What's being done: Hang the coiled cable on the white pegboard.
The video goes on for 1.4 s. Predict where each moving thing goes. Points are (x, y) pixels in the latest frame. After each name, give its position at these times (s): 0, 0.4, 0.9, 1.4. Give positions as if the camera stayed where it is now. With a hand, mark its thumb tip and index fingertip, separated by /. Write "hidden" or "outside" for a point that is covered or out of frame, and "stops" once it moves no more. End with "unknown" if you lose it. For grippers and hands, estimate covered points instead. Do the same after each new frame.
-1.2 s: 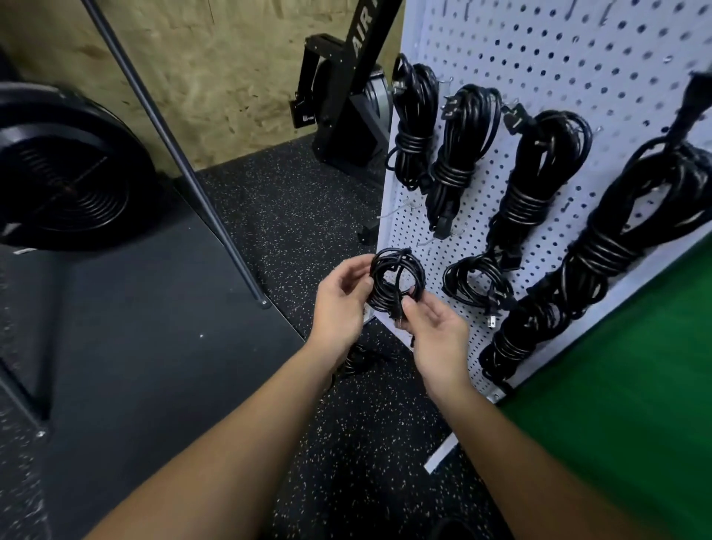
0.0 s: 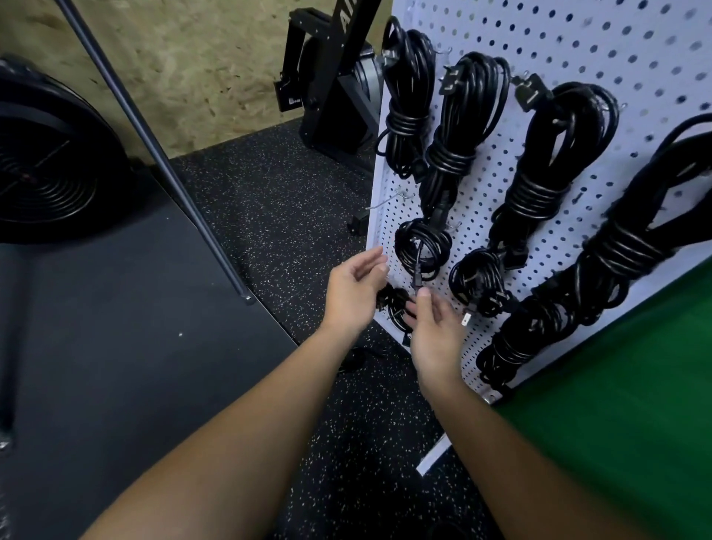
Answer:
small coiled black cable: (356, 360) (356, 360) (342, 349) (345, 333)
left hand: (385, 269)/(384, 253) (323, 338)/(323, 336) (333, 351)/(329, 357) (331, 346)/(326, 334)
right hand: (426, 290)/(422, 287) (358, 352)/(362, 341) (353, 368)/(365, 351) (355, 360)/(379, 321)

